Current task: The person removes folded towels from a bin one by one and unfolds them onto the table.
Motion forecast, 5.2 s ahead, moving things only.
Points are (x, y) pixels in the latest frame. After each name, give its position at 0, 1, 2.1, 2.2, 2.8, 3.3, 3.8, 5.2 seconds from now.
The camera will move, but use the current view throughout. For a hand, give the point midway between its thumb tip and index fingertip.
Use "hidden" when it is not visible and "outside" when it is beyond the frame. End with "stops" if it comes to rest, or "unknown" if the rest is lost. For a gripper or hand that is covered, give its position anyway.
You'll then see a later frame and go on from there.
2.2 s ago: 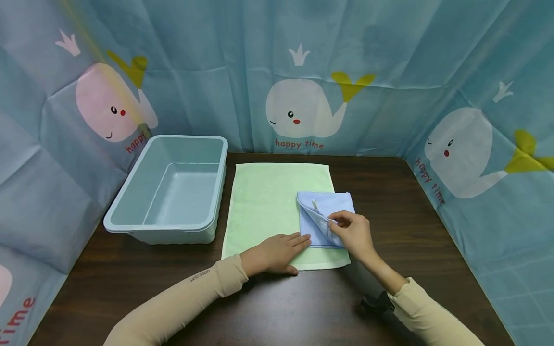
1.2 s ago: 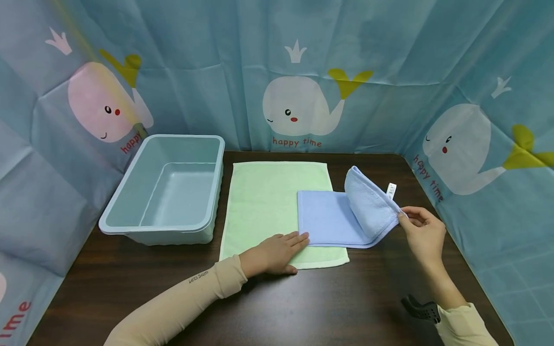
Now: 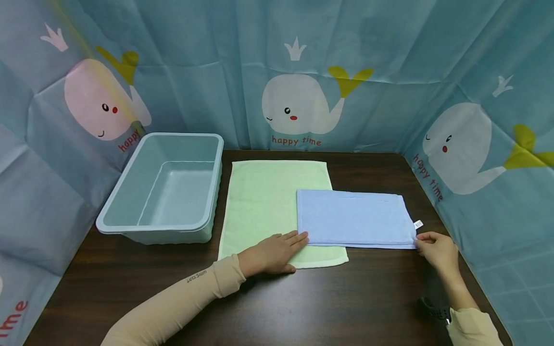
light blue towel: (355, 219) (356, 219) (356, 219) (356, 220) (357, 223) (356, 229) (356, 232) (357, 236)
left hand: (297, 256) (280, 241) unknown
right hand: (416, 242) (346, 225) (298, 243) (300, 243) (315, 247) (319, 267) (314, 278) (405, 235)

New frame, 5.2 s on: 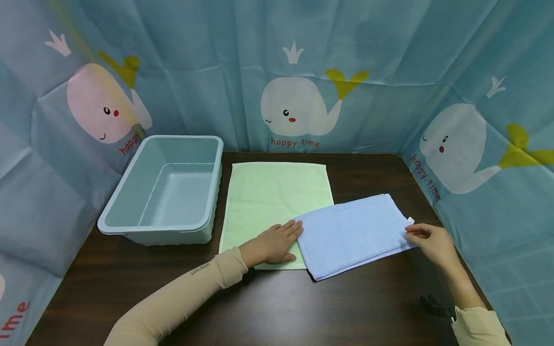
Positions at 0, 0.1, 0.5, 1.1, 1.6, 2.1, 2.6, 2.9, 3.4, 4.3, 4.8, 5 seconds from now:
light blue towel: (356, 235) (356, 235) (356, 236) (358, 237) (362, 240) (365, 244) (365, 248) (365, 250) (365, 251) (363, 247) stops
right hand: (403, 234) (410, 236) (415, 239) (415, 242) (422, 245) (430, 259) (435, 275) (432, 284) (429, 287) (430, 274) (427, 265) (426, 265)

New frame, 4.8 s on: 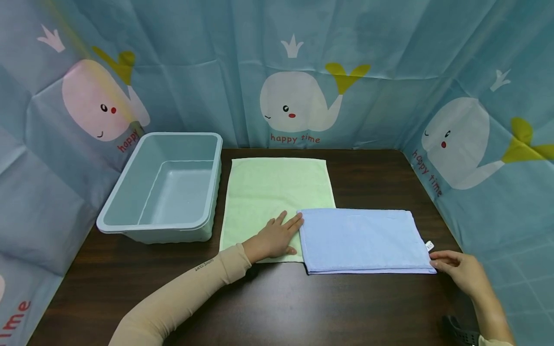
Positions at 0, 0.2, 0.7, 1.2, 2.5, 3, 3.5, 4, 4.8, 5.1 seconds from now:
light blue towel: (363, 240) (363, 240) (363, 240) (363, 240) (362, 240) (362, 240) (361, 234) (357, 223) stops
left hand: (296, 238) (296, 238) (291, 239) (276, 235) (305, 284) stops
right hand: (428, 262) (428, 261) (374, 242) (304, 267) (315, 234) (315, 228) (315, 188) (301, 169) (296, 174) (302, 170)

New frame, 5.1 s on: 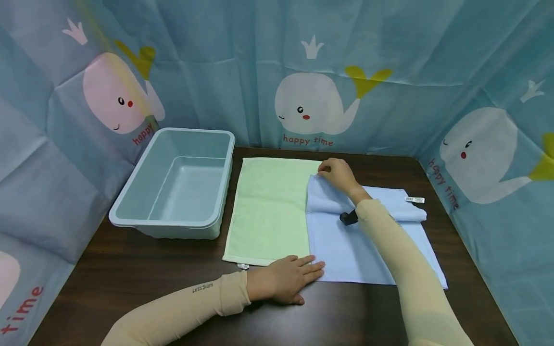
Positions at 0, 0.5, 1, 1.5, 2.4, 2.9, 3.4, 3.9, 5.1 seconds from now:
light blue towel: (368, 230) (368, 230) (368, 230) (368, 230) (368, 230) (368, 230) (368, 230) (368, 230) (373, 246)
left hand: (311, 292) (311, 291) (312, 290) (312, 287) (311, 282) (314, 277) (315, 272) (314, 276) (325, 299)
right hand: (314, 173) (371, 179) (402, 198) (397, 199) (392, 198) stops

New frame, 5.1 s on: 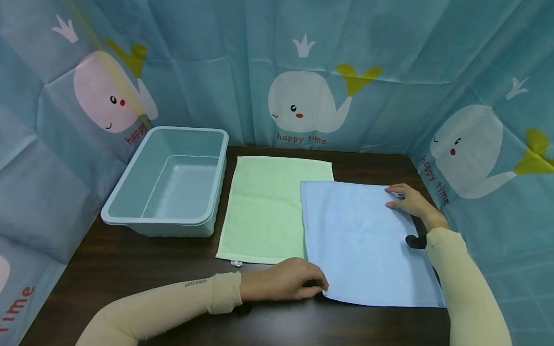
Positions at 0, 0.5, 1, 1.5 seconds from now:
left hand: (318, 294) (309, 301) (310, 280) (315, 234)

